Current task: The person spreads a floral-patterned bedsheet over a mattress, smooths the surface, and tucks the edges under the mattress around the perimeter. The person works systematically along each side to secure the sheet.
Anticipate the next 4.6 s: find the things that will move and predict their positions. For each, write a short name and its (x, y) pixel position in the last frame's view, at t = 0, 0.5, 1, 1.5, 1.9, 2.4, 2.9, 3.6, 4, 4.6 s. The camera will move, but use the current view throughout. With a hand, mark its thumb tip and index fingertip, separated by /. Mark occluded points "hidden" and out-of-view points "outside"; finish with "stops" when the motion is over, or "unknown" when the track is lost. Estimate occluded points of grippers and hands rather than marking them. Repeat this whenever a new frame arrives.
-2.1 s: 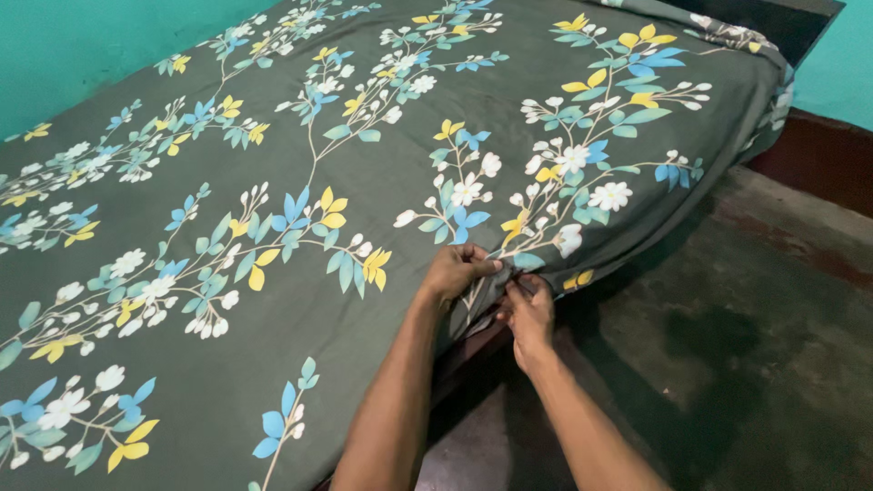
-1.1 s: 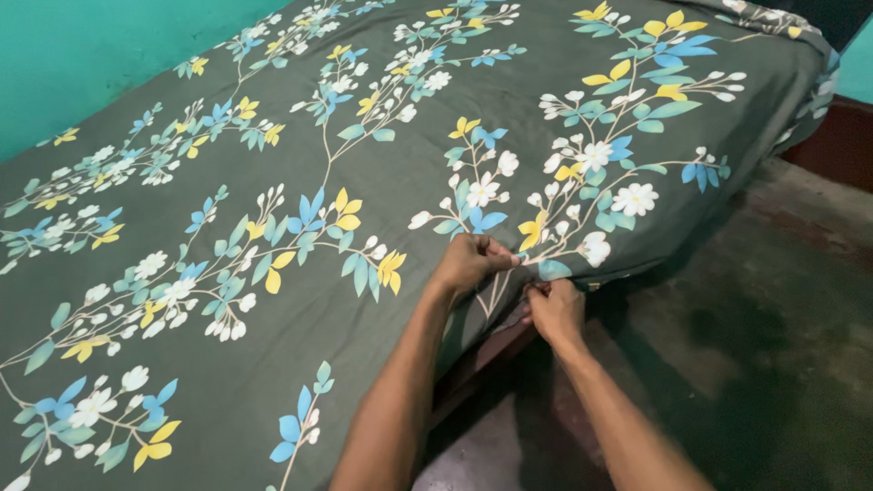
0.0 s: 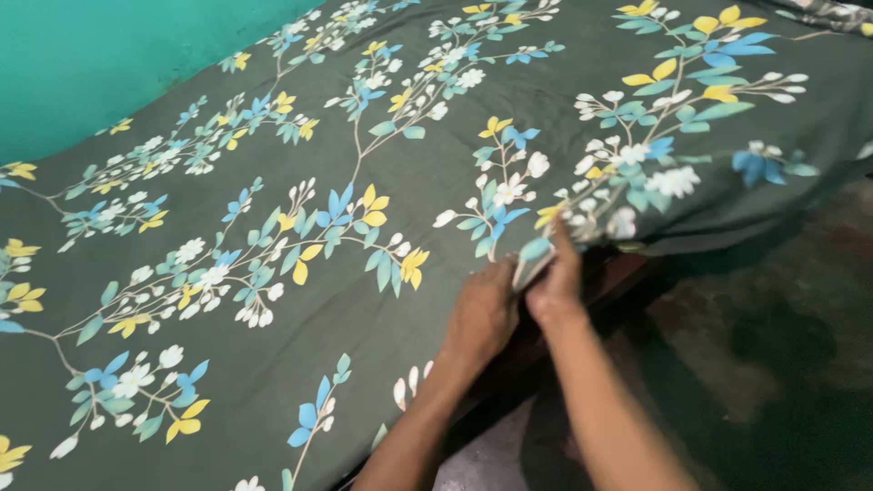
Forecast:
grey floral-patterned bedsheet: (360, 157) (368, 151) (382, 152) (390, 144) (376, 147) (351, 135) (342, 138) (348, 145) (361, 152) (363, 138)
left hand: (508, 291)/(513, 258) (564, 349)/(574, 302) (567, 267)/(536, 230) (613, 297)/(596, 235) (620, 297)/(603, 245) (430, 264)/(399, 240) (458, 354)/(440, 292) (487, 191)/(446, 173) (634, 215)/(612, 176) (464, 194)/(448, 171)
right hand: (564, 221)/(540, 211) (671, 195)/(649, 188) (634, 227)/(637, 217) (669, 220)/(701, 207) (507, 268)/(496, 236) (538, 254)/(524, 208) (576, 297)/(538, 245) (560, 300)/(532, 255) (573, 297)/(557, 283) (568, 290)/(549, 268)

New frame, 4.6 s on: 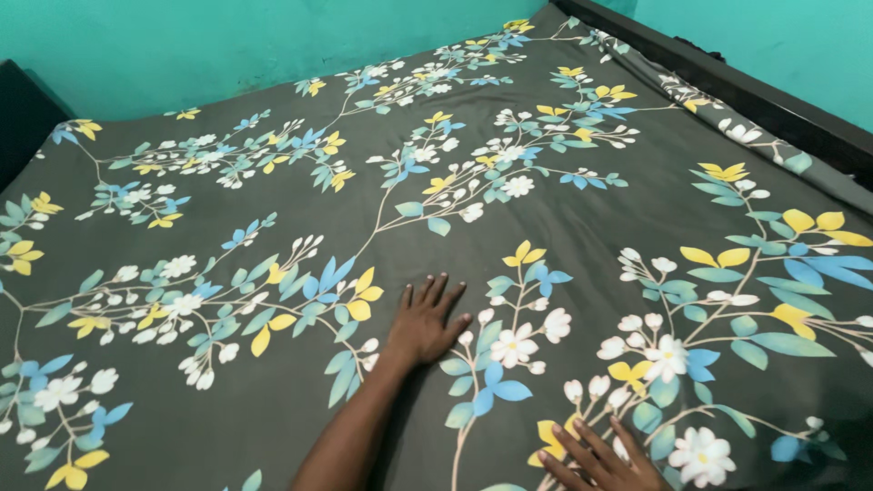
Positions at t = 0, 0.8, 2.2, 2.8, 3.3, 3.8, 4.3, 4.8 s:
grey floral-patterned bedsheet: (377, 230) (354, 226) (380, 221) (385, 221) (379, 234) (381, 229) stops
left hand: (471, 319)/(462, 284) (437, 307)/(438, 278) (424, 280)/(403, 259) (399, 170)/(365, 166) (536, 156)/(530, 145) (467, 139)/(440, 128) (430, 142)/(417, 133) (497, 153)/(486, 135)
right hand: (563, 485)/(545, 449) (585, 467)/(571, 442) (539, 210)/(563, 194) (542, 213)/(565, 197) (546, 217)/(565, 199) (545, 211)/(567, 194) (545, 222)/(570, 206) (543, 188)/(546, 171)

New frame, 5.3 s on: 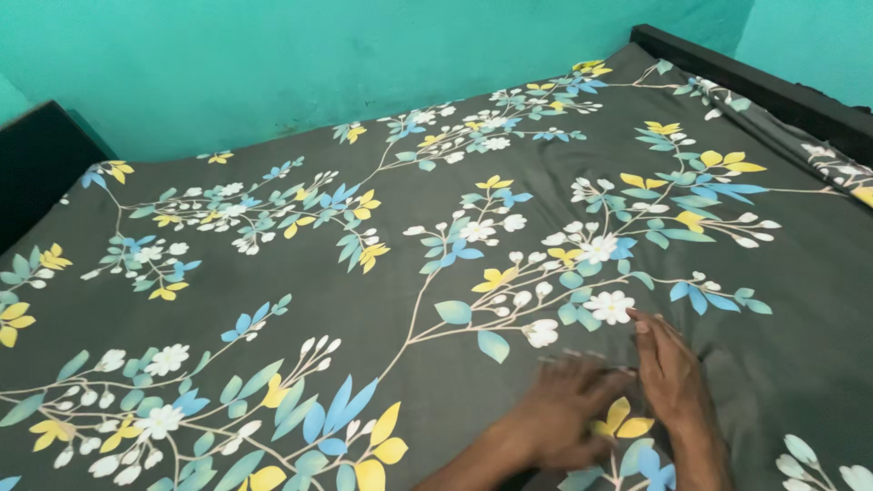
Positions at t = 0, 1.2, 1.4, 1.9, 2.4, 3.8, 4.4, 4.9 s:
grey floral-patterned bedsheet: (408, 341) (404, 338) (404, 337) (401, 340) (405, 337) (415, 345) (384, 357) (360, 379)
left hand: (606, 446)/(621, 378) (494, 422)/(468, 374) (493, 421)/(468, 374) (485, 418)/(467, 374) (480, 420)/(463, 370) (491, 439)/(469, 385) (500, 457)/(471, 402) outside/(561, 490)
right hand: (645, 326)/(632, 312) (632, 348)/(671, 315) (661, 389)/(719, 352) (514, 424)/(511, 373) (635, 301)/(661, 276) outside/(818, 445) outside outside

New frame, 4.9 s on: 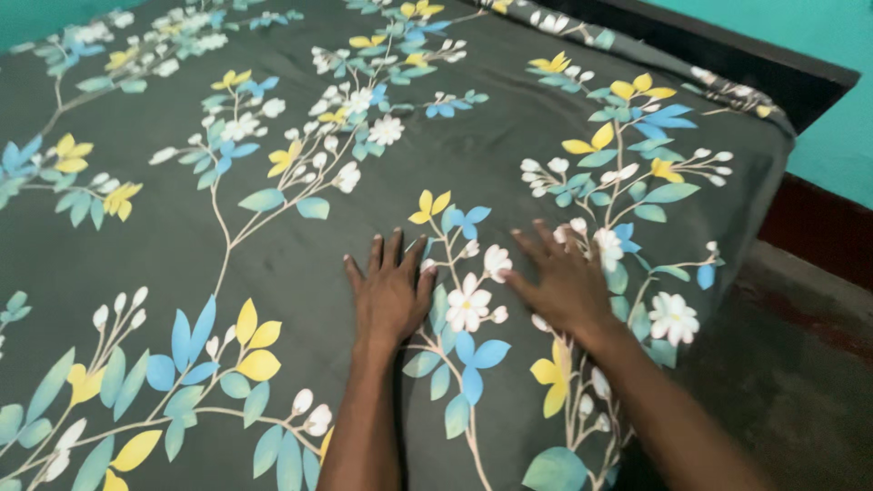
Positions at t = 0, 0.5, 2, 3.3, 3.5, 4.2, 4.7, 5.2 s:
grey floral-patterned bedsheet: (229, 247) (252, 257) (301, 260) (290, 287) (291, 294) (272, 269) (276, 259) (297, 254)
left hand: (431, 270)/(419, 237) (491, 304)/(447, 254) (664, 346)/(621, 314) (651, 331)/(627, 320) (663, 340)/(638, 322) (631, 309)/(612, 279) (621, 315)/(613, 280) (649, 308)/(626, 250)
right hand: (505, 276)/(521, 231) (647, 262)/(662, 232) (736, 344)/(726, 332) (686, 328)/(656, 330) (673, 297)/(644, 307) (666, 277)/(637, 267) (665, 277)/(638, 270) (718, 257)/(649, 248)

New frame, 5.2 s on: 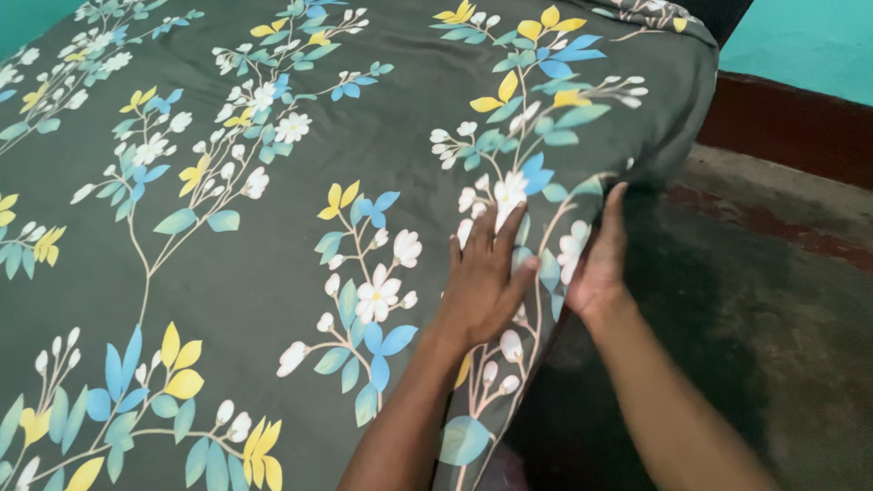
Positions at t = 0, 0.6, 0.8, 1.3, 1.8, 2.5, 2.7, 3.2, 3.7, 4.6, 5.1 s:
grey floral-patterned bedsheet: (149, 273) (137, 278) (132, 274) (131, 271) (126, 275) (123, 277) (126, 273) (123, 258) (113, 264) (105, 275) (83, 266)
left hand: (539, 260)/(517, 201) (509, 247)/(506, 224) (505, 249)/(508, 220) (553, 341)/(524, 240) (552, 343)/(542, 250) (467, 260)/(454, 222) (442, 251)/(393, 214) (504, 296)/(485, 237) (526, 276)/(502, 227) outside (137, 387)/(57, 402)
right hand: (617, 191)/(557, 191) (540, 236)/(523, 237) (556, 224)/(542, 226) (559, 241)/(572, 262) (543, 218)/(556, 194) (511, 207)/(504, 168) (513, 210)/(508, 170) (516, 214)/(512, 181) (287, 343)/(247, 318) (330, 278)/(310, 236) (303, 273)/(287, 240)

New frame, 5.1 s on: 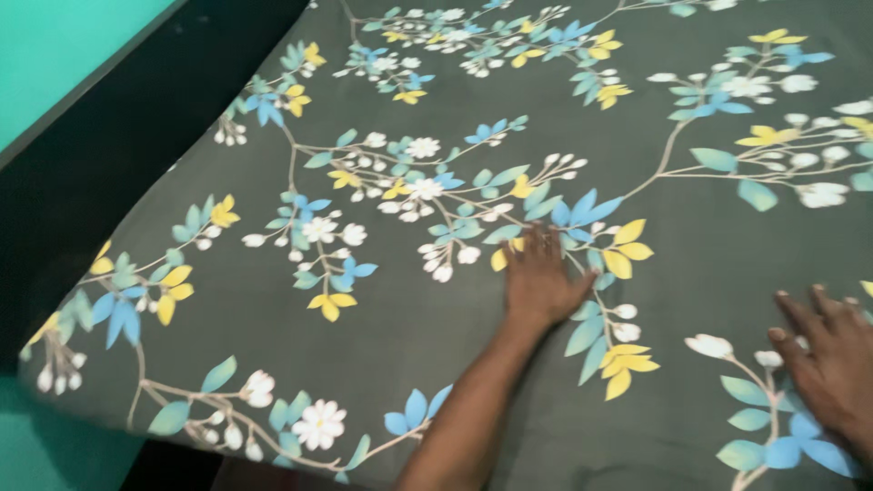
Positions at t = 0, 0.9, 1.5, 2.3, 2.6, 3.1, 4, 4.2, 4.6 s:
grey floral-patterned bedsheet: (659, 173) (671, 172) (677, 180) (669, 182) (658, 181) (658, 182) (671, 169) (674, 173) (667, 183)
left hand: (595, 271)/(548, 227) (569, 203)/(595, 199) (628, 207)/(598, 189) (620, 141)/(580, 124) (817, 147)/(766, 114) (870, 132)/(842, 124) outside (805, 220)/(780, 194) (794, 231)/(795, 203)
right hand: (771, 333)/(787, 294) (635, 238)/(629, 207) (808, 243)/(843, 213) (790, 242)/(836, 218) (789, 238)/(833, 213) (790, 240)/(831, 213) (801, 242)/(828, 226) (801, 242)/(834, 215) (805, 248)/(819, 217)

